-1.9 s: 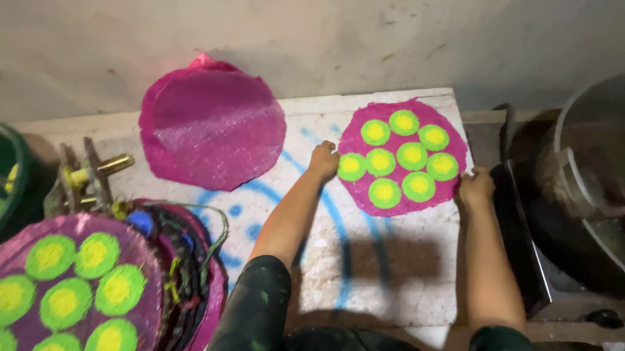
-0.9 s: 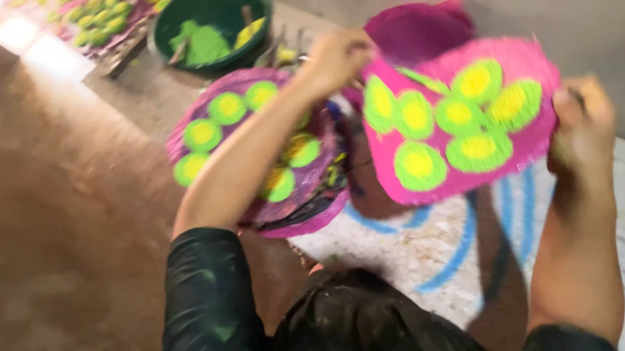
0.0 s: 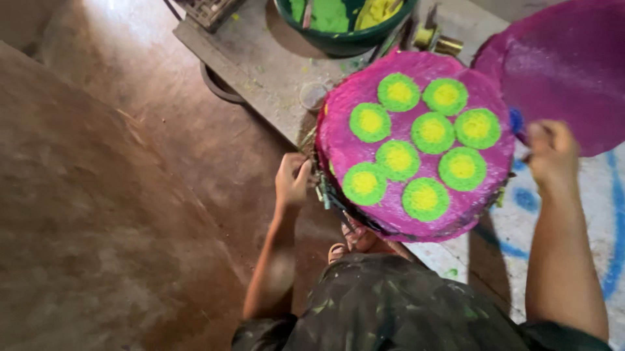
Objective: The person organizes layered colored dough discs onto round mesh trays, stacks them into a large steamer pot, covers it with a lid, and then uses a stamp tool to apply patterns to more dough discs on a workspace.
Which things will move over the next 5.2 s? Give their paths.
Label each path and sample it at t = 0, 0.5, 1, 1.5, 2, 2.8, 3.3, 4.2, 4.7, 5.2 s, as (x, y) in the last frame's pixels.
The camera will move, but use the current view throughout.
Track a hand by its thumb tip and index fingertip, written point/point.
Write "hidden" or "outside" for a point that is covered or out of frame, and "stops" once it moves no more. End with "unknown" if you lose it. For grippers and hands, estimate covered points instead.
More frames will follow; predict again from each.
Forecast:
pink mesh sheet with nine green dough discs: (418, 144) (418, 144) (450, 167) (617, 305) outside outside outside outside outside outside
woven tray with purple liner and green discs: (416, 156) (416, 156) (443, 181) outside outside outside outside outside outside outside
steamer tray stack with string handles: (415, 175) (424, 176) (436, 203) outside outside outside outside outside outside hidden
small bright blue cup: (515, 121) (515, 121) (515, 121) outside outside outside outside hidden hidden hidden
left hand: (308, 164)/(305, 163) (304, 169)/(308, 171) (348, 114)/(355, 91) (557, 59)/(571, 42) (526, 139)/(523, 135) unknown
right hand: (533, 130)/(533, 132) (531, 164)/(515, 159) (574, 138)/(575, 125) outside outside outside outside outside unknown

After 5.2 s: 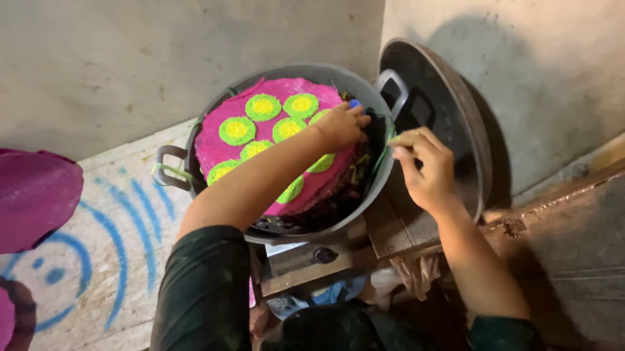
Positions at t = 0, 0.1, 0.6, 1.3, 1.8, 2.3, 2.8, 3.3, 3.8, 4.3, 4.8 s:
pink mesh sheet with nine green dough discs: (271, 141) (271, 141) (263, 140) (261, 141) (251, 139) (259, 145) (266, 153) (259, 147) (260, 148) (281, 146) (281, 133)
woven tray with purple liner and green discs: (277, 149) (277, 149) (272, 147) (270, 148) (260, 145) (269, 150) (275, 159) (270, 153) (270, 155) (288, 155) (288, 140)
steamer tray stack with string handles: (298, 185) (299, 185) (312, 198) stops
small bright blue cup: (354, 105) (354, 105) (354, 105) (363, 110) (359, 102) (366, 109) (373, 116) (370, 112) (371, 137) (402, 140) (426, 176)
left hand: (355, 142)/(359, 143) (354, 141)/(359, 142) (341, 120)/(346, 119) (335, 124)/(341, 125) (330, 126)/(337, 127) (329, 122)/(338, 124) (343, 144)/(353, 143) (324, 124)/(343, 120) (320, 114)/(332, 110) (356, 152)/(363, 143) (358, 130)/(366, 127)
right hand: (399, 145)/(393, 140) (399, 137)/(394, 133) (363, 141)/(364, 136) (351, 140)/(343, 140) (355, 124)/(349, 123) (358, 117)/(352, 102) (375, 135)/(374, 102) (364, 133)/(362, 97) (367, 154)/(368, 122) (394, 154)/(402, 120) (414, 193)/(426, 162)

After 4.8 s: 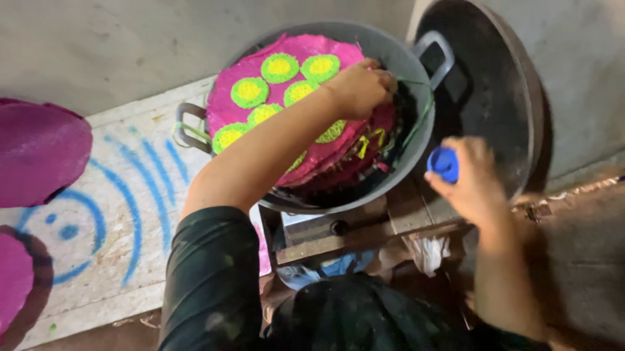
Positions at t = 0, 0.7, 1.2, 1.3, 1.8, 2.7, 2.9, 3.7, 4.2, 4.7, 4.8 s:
pink mesh sheet with nine green dough discs: (288, 105) (291, 102) (307, 78) (281, 85) (98, 273) (138, 282) stops
woven tray with purple liner and green discs: (295, 115) (297, 109) (318, 90) (296, 96) (109, 275) (136, 288) stops
dark red mesh tray with yellow discs: (342, 161) (342, 161) (342, 161) (342, 161) (342, 161) (275, 141) (290, 131) (309, 108) (277, 100) (218, 76) (222, 81)
small bright blue cup: (443, 165) (407, 202) (382, 227) stops
left hand: (372, 108)/(381, 105) (379, 98)/(382, 98) (118, 148)/(89, 106) (109, 195)/(98, 160) (57, 321)/(45, 309) (164, 232)/(189, 201) (208, 188)/(223, 167) (256, 143)/(253, 146) (231, 145)/(225, 130) (169, 156)/(164, 131) (172, 156)/(167, 135)
right hand: (426, 180)/(443, 148) (369, 130)/(366, 115) (396, 114)/(389, 75) (375, 129)/(366, 82) (199, 255)/(202, 232) (353, 134)/(355, 130) (372, 125)/(376, 131) (397, 102)/(398, 104) (381, 77)/(376, 72) (366, 110)/(351, 85) (357, 110)/(348, 84)

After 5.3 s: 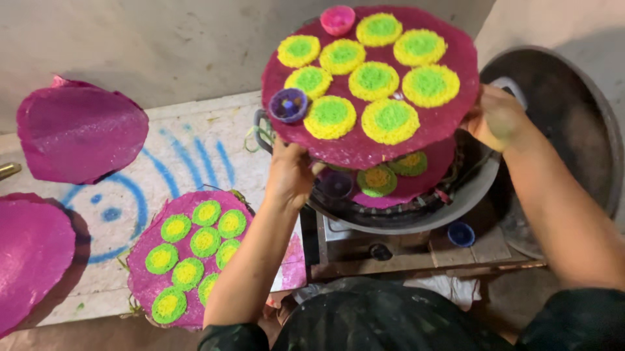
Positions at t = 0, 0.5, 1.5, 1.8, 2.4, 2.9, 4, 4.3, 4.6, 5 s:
pink mesh sheet with nine green dough discs: (192, 255) (192, 255) (192, 255) (192, 255) (192, 255) (192, 255) (352, 132) (395, 137) (385, 136) (381, 137)
woven tray with purple liner and green discs: (193, 259) (193, 259) (193, 259) (193, 259) (193, 259) (200, 251) (354, 148) (398, 148) (389, 146) (384, 147)
dark red mesh tray with yellow discs: (371, 83) (387, 129) (361, 145) (361, 145) (361, 145) (361, 145) hidden hidden hidden hidden
small bright blue cup: (461, 234) (461, 234) (443, 265) (438, 273) (404, 183) hidden hidden hidden hidden hidden
left hand: (306, 143)/(299, 117) (334, 164)/(331, 148) (199, 249)/(202, 231) (188, 257)/(188, 241) (153, 287)/(149, 273) (148, 309)/(148, 304) (243, 175)/(253, 165) (317, 165)/(322, 161) (316, 168)/(317, 165) (291, 173)/(291, 170)
right hand: (469, 93)/(454, 89) (461, 142)/(452, 136) (427, 246)/(448, 216) (444, 274)/(442, 260) (429, 195)/(426, 182) (277, 232)/(275, 220) (474, 126)/(468, 111) (482, 127)/(477, 119) (464, 126)/(462, 122) (470, 124)/(469, 113)

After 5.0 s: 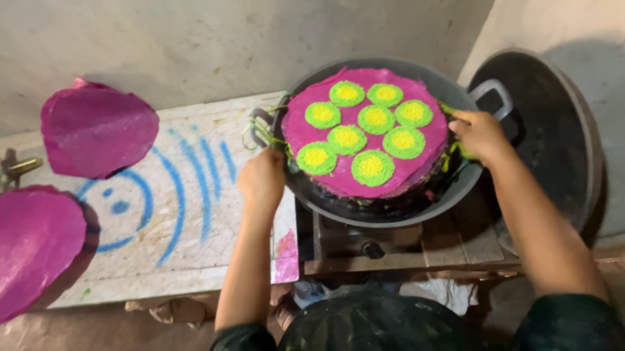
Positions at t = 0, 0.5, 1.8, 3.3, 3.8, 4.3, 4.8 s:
pink mesh sheet with nine green dough discs: (363, 132) (345, 134) (345, 134) hidden hidden hidden hidden
woven tray with purple liner and green discs: (365, 140) (347, 143) (347, 143) hidden hidden hidden hidden
large metal lid: (539, 151) (535, 157) hidden (377, 137) hidden hidden hidden
left hand: (276, 163)/(277, 160) (187, 231)/(182, 224) (273, 218)/(262, 199) (267, 259)/(262, 241) outside outside (15, 300)/(7, 300)
right hand: (450, 122)/(450, 112) (614, 85)/(604, 80) unknown

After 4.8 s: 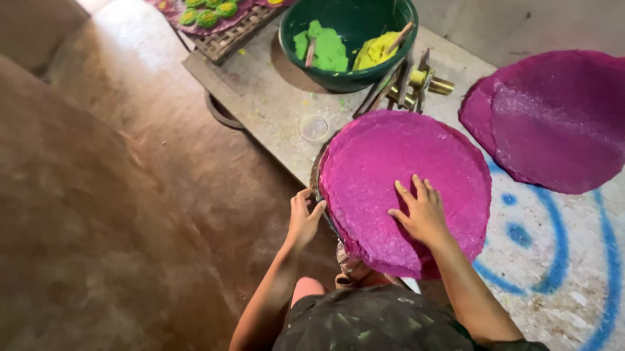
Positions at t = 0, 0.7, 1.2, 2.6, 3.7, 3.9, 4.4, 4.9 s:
white ring mold: (314, 128) (316, 141) (357, 155) (365, 158) (366, 159) (375, 152) (395, 140) (395, 140)
wooden and brass dough press: (422, 80) (421, 84) (460, 66) (376, 119) (440, 161) (452, 165) (434, 148) (398, 110)
left hand: (323, 204)/(310, 191) (304, 152)/(307, 146) (334, 158)/(340, 155) (362, 95)/(370, 103) (355, 186)/(377, 142) (364, 179)/(384, 136) (401, 132)/(420, 113) (385, 78)/(393, 93)
right hand: (388, 211)/(398, 182) (409, 102)/(442, 100) (443, 123)/(439, 122) (400, 159)/(399, 191) (458, 207)/(437, 212) (468, 213)/(437, 220) (452, 193)/(426, 209) (420, 150)/(415, 179)

